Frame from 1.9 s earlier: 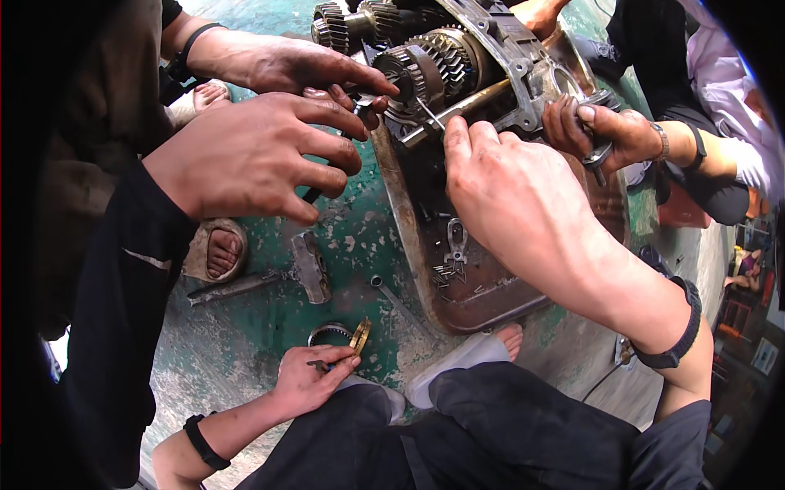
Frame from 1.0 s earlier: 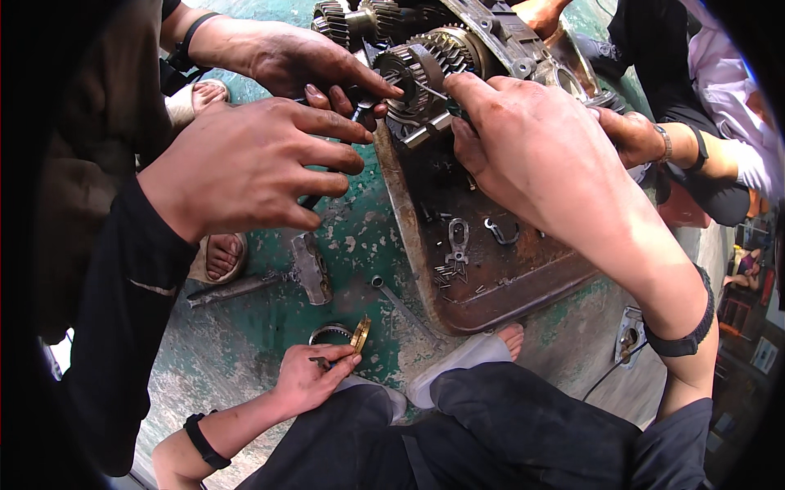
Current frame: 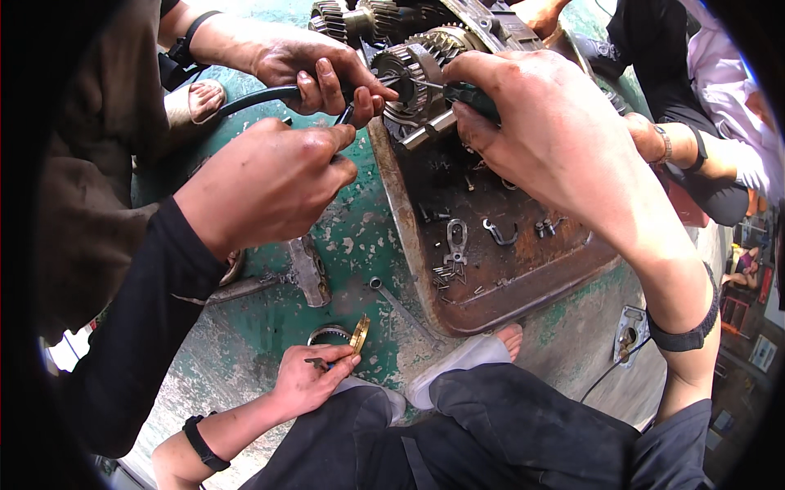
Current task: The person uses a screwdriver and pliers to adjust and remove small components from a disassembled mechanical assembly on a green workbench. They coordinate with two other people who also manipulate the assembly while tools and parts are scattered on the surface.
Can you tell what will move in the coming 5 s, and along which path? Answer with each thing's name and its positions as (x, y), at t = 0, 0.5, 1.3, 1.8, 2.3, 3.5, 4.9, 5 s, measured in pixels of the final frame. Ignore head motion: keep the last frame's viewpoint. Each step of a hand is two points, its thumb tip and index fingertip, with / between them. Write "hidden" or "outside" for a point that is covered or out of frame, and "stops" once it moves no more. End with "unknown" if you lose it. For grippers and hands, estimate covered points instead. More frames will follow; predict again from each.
green-handled screwdriver: (454, 91) (454, 92) (449, 77) (445, 74) (442, 78) (411, 91) (442, 81) (440, 82)
right hand: (465, 110)/(459, 78) (452, 109)/(449, 80) (446, 87)/(449, 63) (444, 80)/(446, 48) (436, 83)/(448, 60) (438, 126)/(431, 108) (448, 80)/(464, 69) (440, 90)/(458, 76)

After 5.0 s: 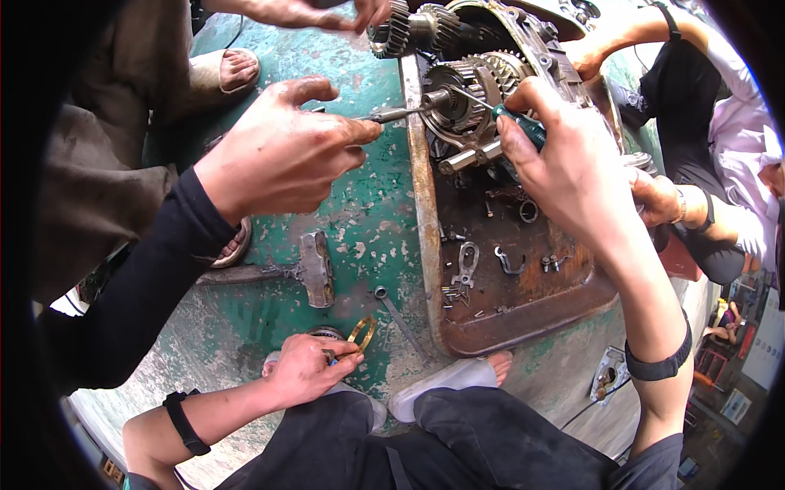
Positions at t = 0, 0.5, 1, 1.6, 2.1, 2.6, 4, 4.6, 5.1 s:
green-handled screwdriver: (500, 111) (487, 242) hidden hidden hidden (419, 342) (532, 97) (481, 24) (446, 18)
right hand: (500, 120)/(517, 109) (499, 256)/(499, 229) (415, 392)/(416, 374) (417, 370)/(421, 353) (420, 371)/(427, 346) (427, 356)/(426, 326) (531, 112)/(554, 83) outside (426, 6)/outside

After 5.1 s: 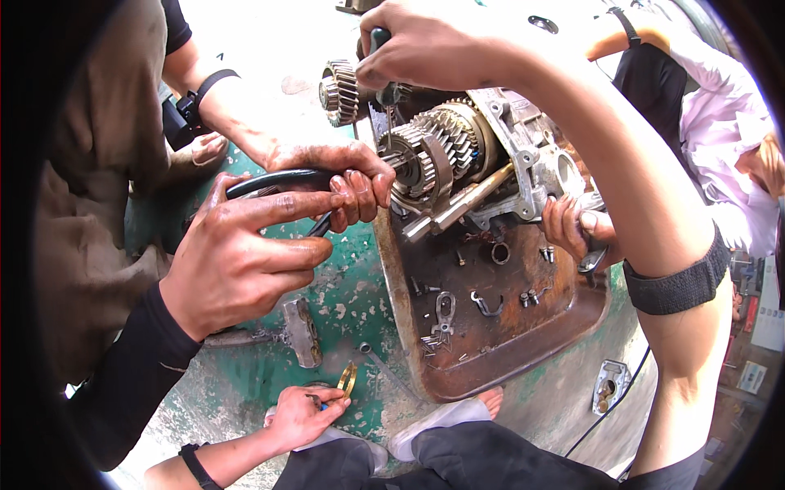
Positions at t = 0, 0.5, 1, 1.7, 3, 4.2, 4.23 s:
green-handled screwdriver: (385, 88) (342, 96) (324, 126) (324, 111) (507, 340) (419, 332) (415, 324)
brass ring with small dark tool: (347, 380) (349, 380) (353, 374) (346, 381) (369, 397) (365, 387) (365, 384)
left hand: (346, 403)/(341, 397) (349, 403)/(344, 398) (353, 398)/(347, 396) (348, 403)/(343, 395) (367, 422)/(364, 414) (366, 404)/(362, 397) (365, 404)/(361, 398)
right hand: (362, 82)/(389, 62) (327, 103)/(340, 76) (285, 148)/(299, 126) (286, 127)/(304, 129) (440, 354)/(439, 311) (406, 402)/(384, 386) (406, 392)/(379, 378)

